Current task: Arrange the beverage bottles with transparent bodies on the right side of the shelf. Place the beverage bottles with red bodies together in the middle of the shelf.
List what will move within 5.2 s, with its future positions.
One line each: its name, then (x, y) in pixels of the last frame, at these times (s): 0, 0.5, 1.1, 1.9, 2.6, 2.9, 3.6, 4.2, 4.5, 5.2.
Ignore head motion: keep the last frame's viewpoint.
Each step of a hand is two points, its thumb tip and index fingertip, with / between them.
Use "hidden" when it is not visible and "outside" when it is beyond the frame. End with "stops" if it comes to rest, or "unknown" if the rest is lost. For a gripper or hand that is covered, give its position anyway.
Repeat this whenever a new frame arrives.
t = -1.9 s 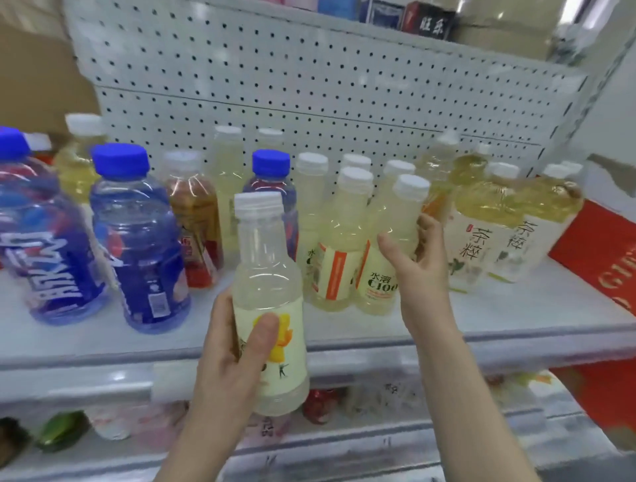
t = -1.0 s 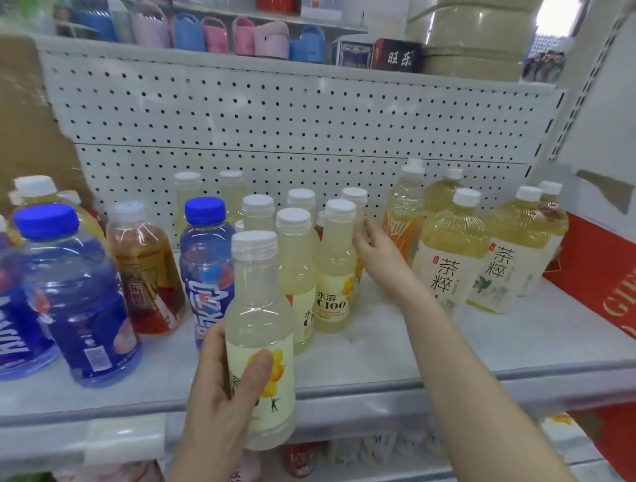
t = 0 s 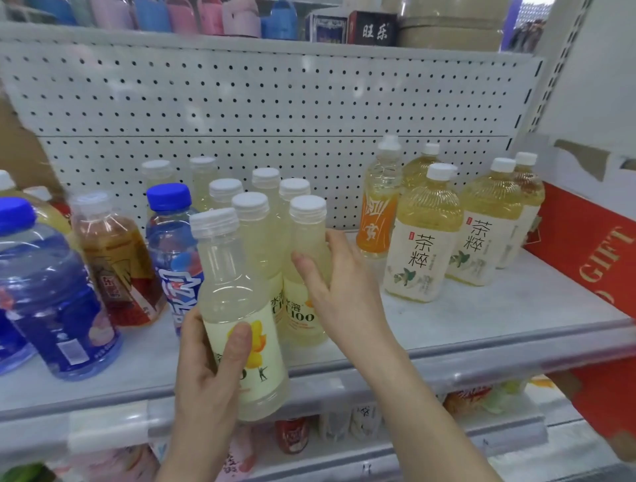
pale yellow C100 bottle: (241, 323) (241, 336) (282, 337) (320, 258) (316, 253) stops
pale yellow C100 bottle: (306, 273) (349, 241) (349, 241) (349, 241) (349, 241) (349, 241) (349, 241) (349, 241) (349, 241) hidden
small red juice bottle: hidden (318, 233) (366, 289) (402, 295) (362, 296) (364, 311) (348, 325) (324, 347) (238, 392) outside
large tea bottle with white label: (423, 237) (423, 237) (423, 237) (423, 237) (415, 234) (455, 244) (507, 249) stops
pale yellow C100 bottle: hidden hidden (477, 179) (477, 179) (477, 179) (477, 179) (442, 207) (428, 251) (425, 280) outside
left hand: (246, 331)/(231, 291) (253, 331)/(233, 310) (313, 352)/(256, 318) (347, 292)/(296, 259) (415, 309)/(356, 275) (407, 327)/(362, 292) (408, 335)/(330, 295) (361, 361)/(314, 322) (263, 406)/(213, 362) unknown
right hand: (298, 250)/(313, 231) (315, 198)/(323, 186) (356, 244)/(362, 253) (404, 250)/(401, 254) (387, 221)/(450, 177) (436, 234)/(501, 186) (418, 206)/(464, 171) (392, 266)/(432, 218) (388, 270)/(427, 223) outside

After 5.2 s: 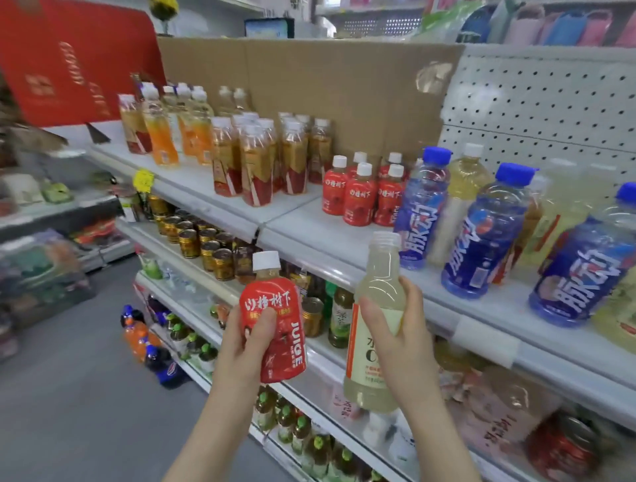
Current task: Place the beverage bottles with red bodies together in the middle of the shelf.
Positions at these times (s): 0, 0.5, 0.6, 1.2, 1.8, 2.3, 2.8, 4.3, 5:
small red juice bottle: (273, 321) (141, 253) (139, 235) (161, 178) (248, 203) (350, 212) (359, 214) (360, 208) (143, 205)
pale yellow C100 bottle: (376, 326) (198, 232) (191, 214) (195, 181) (310, 242) (618, 273) outside (618, 228) hidden
blue Mizone bottle: (586, 263) (586, 263) (586, 263) (586, 263) (586, 263) (586, 263) (586, 263) (551, 238) (223, 220)
left hand: (268, 319)/(263, 292) (134, 241)/(140, 238) (138, 221)/(137, 223) (147, 172)/(178, 178) (244, 204)/(282, 203) (351, 213)/(372, 208) (357, 215)/(376, 211) (361, 212)/(372, 204) (156, 204)/(173, 199)
right hand: (369, 304)/(385, 277) (202, 225)/(226, 209) (195, 210)/(218, 195) (214, 187)/(231, 175) (329, 232)/(363, 232) (607, 253)/outside (631, 267)/outside (526, 206)/(572, 207) (192, 183)/(230, 190)

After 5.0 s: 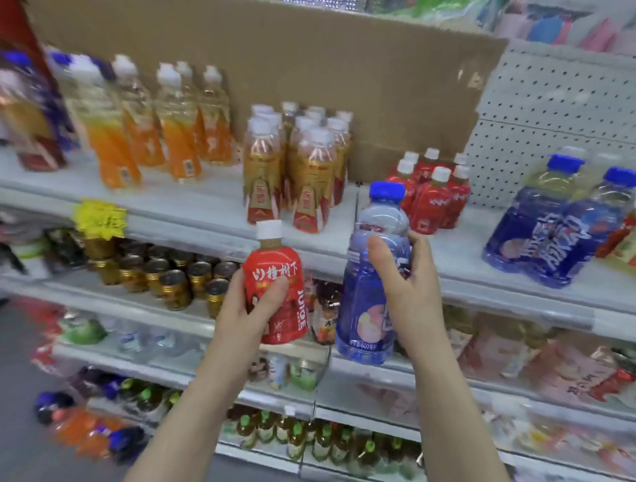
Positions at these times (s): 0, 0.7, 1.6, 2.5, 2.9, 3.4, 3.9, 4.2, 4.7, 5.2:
small red juice bottle: (275, 288) outside outside (411, 212) (412, 207) (416, 202) stops
blue Mizone bottle: (374, 276) (42, 138) (62, 134) stops
orange sports drink bottle: (106, 127) (106, 127) (106, 127) (106, 127) (106, 127) (106, 127) (102, 127) (136, 130) (154, 122) (152, 118)
orange sports drink bottle: (179, 124) (179, 124) (179, 124) (179, 124) (179, 124) (179, 124) (165, 123) (175, 123) (171, 114) (49, 69)
left hand: (291, 281)/(270, 258) outside outside (316, 194)/(312, 144) (312, 200)/(316, 144) (259, 171)/(268, 145) (112, 142)/(72, 91) (151, 144)/(128, 110) (163, 143)/(140, 101) (38, 128)/(14, 99)
right hand: (375, 243)/(381, 235) outside/(23, 98) outside/(12, 126) (422, 177)/(424, 184) (420, 178)/(428, 181) (350, 117)/(359, 92) (140, 99)/(175, 63) (166, 108)/(192, 69) (172, 108)/(198, 70) (26, 96)/(63, 78)

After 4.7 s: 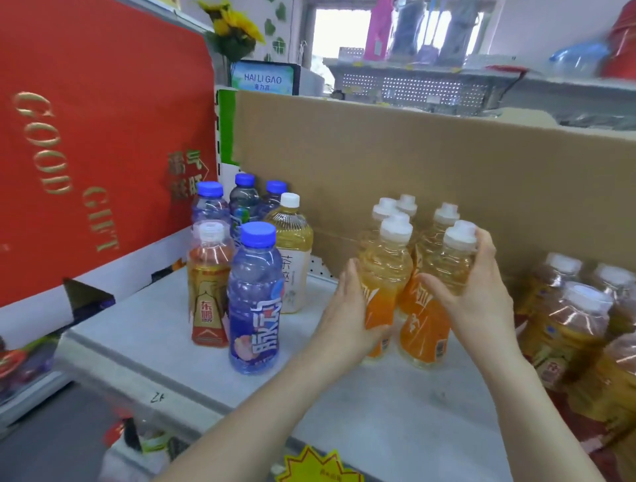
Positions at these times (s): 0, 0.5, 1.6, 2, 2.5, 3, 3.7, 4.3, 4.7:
orange sports drink bottle: (437, 296) (361, 286) (361, 286) (361, 286) (361, 286) (361, 286) hidden hidden hidden
gold and red energy drink bottle: (211, 286) (211, 283) (153, 293) (156, 292) (204, 355) outside outside outside outside
large tea bottle with white label: (290, 250) (290, 250) (279, 257) (259, 289) (316, 415) hidden hidden hidden hidden
left hand: (401, 327)/(364, 256) (231, 296)/(207, 253) (168, 302)/(156, 263) (161, 302)/(158, 258) (180, 354)/(217, 314) outside outside outside unknown
right hand: (419, 275)/(473, 227) (255, 280)/(293, 240) (253, 265)/(296, 251) (232, 303)/(287, 286) (294, 400)/(352, 389) unknown

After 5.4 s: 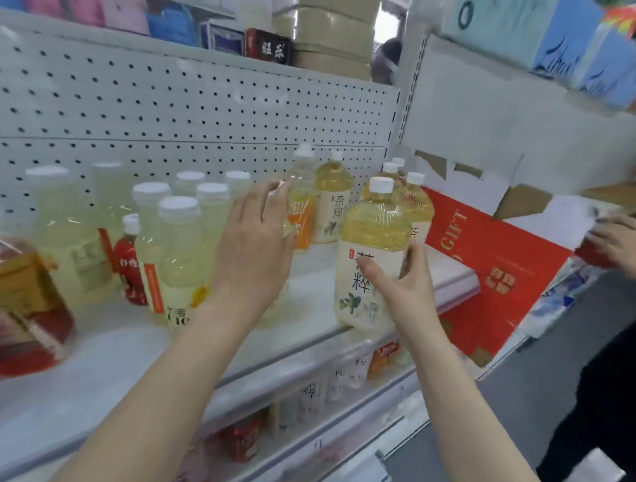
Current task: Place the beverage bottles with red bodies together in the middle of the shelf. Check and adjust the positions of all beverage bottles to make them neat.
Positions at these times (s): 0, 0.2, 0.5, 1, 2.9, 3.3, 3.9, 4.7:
large tea bottle with white label: (372, 256) (349, 242) (341, 218) (342, 212) hidden hidden hidden hidden
orange sports drink bottle: (301, 199) (301, 199) (301, 199) (301, 199) outside outside outside outside
small red juice bottle: (129, 263) (129, 263) (129, 263) (129, 263) (129, 263) (118, 286) (102, 321) outside
left hand: (288, 234)/(279, 186) (277, 232)/(271, 188) (273, 229)/(270, 188) (275, 229)/(273, 188) outside unknown
right hand: (356, 259)/(386, 239) (339, 243)/(364, 219) (343, 226)/(369, 183) (330, 222)/(336, 187) (80, 281)/(71, 229) unknown

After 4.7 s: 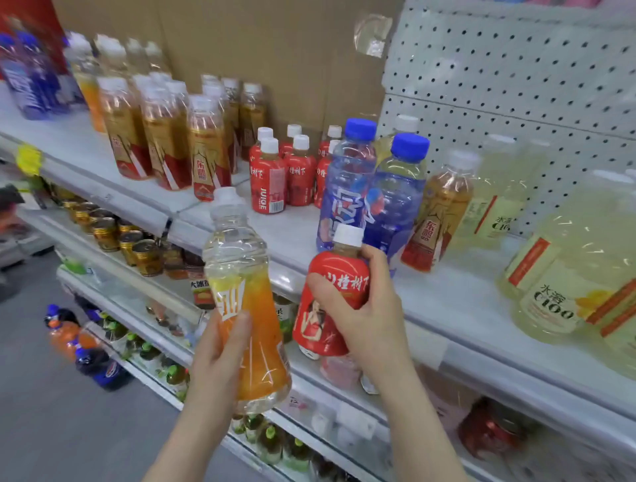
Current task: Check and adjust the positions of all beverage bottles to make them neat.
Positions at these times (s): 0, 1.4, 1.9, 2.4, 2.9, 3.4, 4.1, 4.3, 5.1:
blue Mizone bottle: (395, 204) (386, 207) (276, 198) (39, 172) outside (42, 82) outside stops
orange sports drink bottle: hidden hidden (90, 82) (90, 82) (90, 82) (90, 82) (90, 82) (92, 84) (99, 93)
orange sports drink bottle: (246, 303) (239, 232) (191, 246) outside outside outside (40, 107) (87, 99) (152, 114)
small red juice bottle: (333, 295) (301, 196) (301, 196) (301, 196) hidden hidden hidden hidden hidden
left hand: (248, 330)/(250, 298) (198, 213)/(234, 220) (148, 227)/(179, 234) outside outside outside outside/(5, 85) (3, 67)/(33, 75) (95, 103)/(101, 91)
right hand: (309, 281)/(345, 247) (352, 210)/(424, 204) (256, 204)/(293, 184) (17, 179)/(59, 169) outside (26, 85)/(56, 80) outside/(3, 59) outside/(27, 37) (76, 73)/(108, 59)

